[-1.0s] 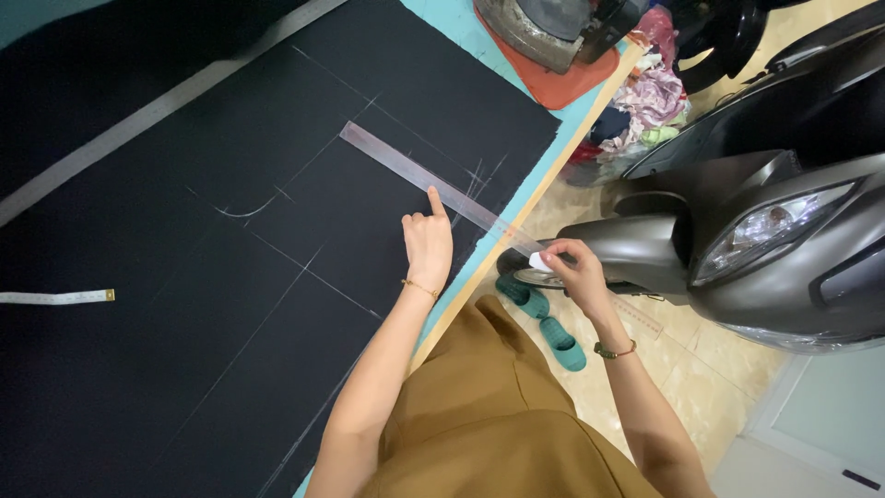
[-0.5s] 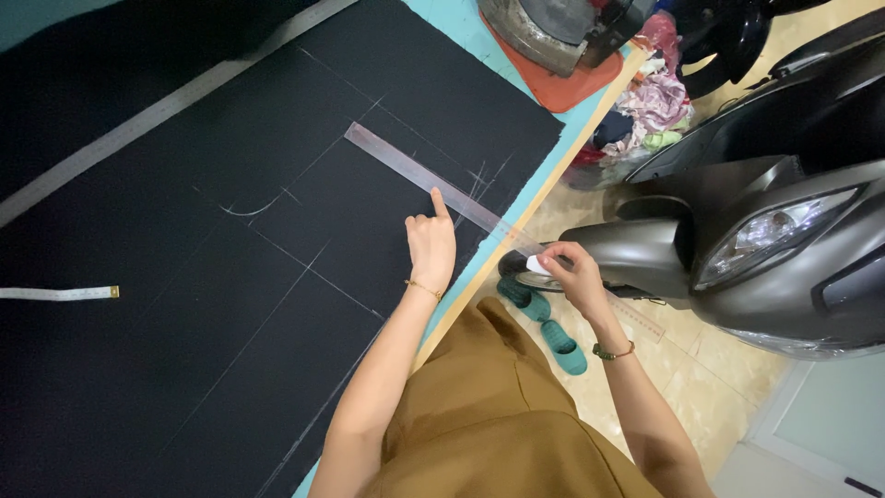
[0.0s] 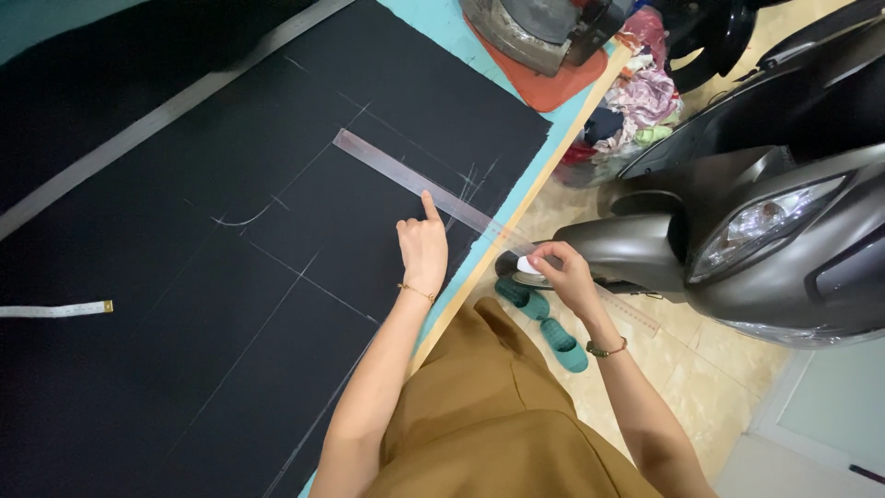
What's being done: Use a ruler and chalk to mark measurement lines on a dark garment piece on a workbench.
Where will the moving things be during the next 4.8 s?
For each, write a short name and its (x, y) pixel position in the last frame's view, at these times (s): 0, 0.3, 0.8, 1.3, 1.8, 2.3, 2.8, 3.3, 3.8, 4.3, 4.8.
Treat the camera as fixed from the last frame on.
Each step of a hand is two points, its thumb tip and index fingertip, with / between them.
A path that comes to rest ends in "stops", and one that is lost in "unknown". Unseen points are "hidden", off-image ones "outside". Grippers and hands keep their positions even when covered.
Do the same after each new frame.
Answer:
short steel ruler: (498, 232) (498, 232) (498, 233) (498, 233) (500, 232) (500, 232) (503, 232) (506, 233) (452, 234) (381, 242) (364, 230)
white tailor's chalk: (527, 264) (525, 263) (523, 263) (521, 261) (520, 262) (521, 260) (520, 257) (521, 257) (492, 246) (411, 211) (422, 146)
left hand: (428, 228)/(421, 192) (428, 228)/(421, 193) (430, 224)/(422, 191) (429, 225)/(422, 191) (429, 224)/(423, 190) (429, 226)/(424, 190) (436, 219)/(426, 191) (438, 216)/(427, 193) (442, 267)/(426, 235) (368, 270)/(351, 252) (358, 264)/(331, 253)
right hand: (531, 259)/(535, 259) (528, 258)/(532, 260) (526, 258)/(528, 258) (524, 257)/(527, 257) (525, 257)/(527, 257) (525, 255)/(527, 256) (523, 252)/(526, 253) (527, 252)/(527, 253) (498, 239)/(499, 240) (409, 203)/(414, 203) (424, 137)/(427, 136)

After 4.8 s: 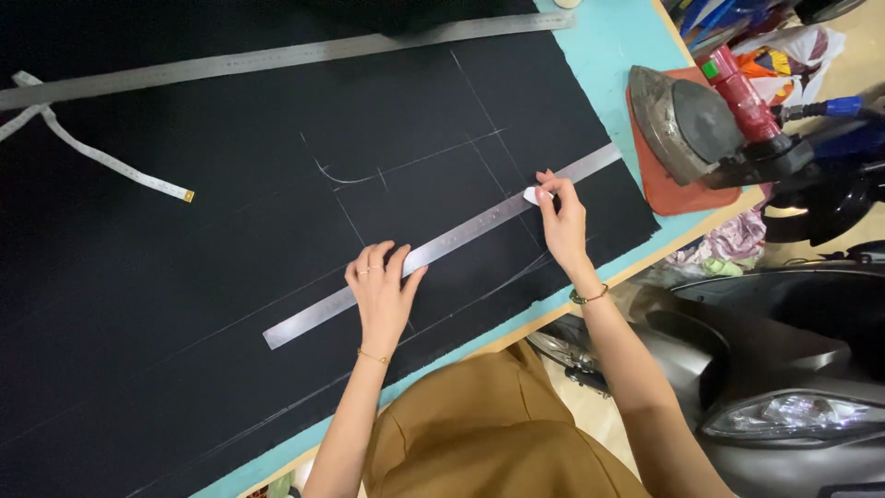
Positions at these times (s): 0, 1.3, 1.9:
left hand: (426, 272)/(407, 250) (484, 284)/(462, 245) (488, 285)/(460, 243)

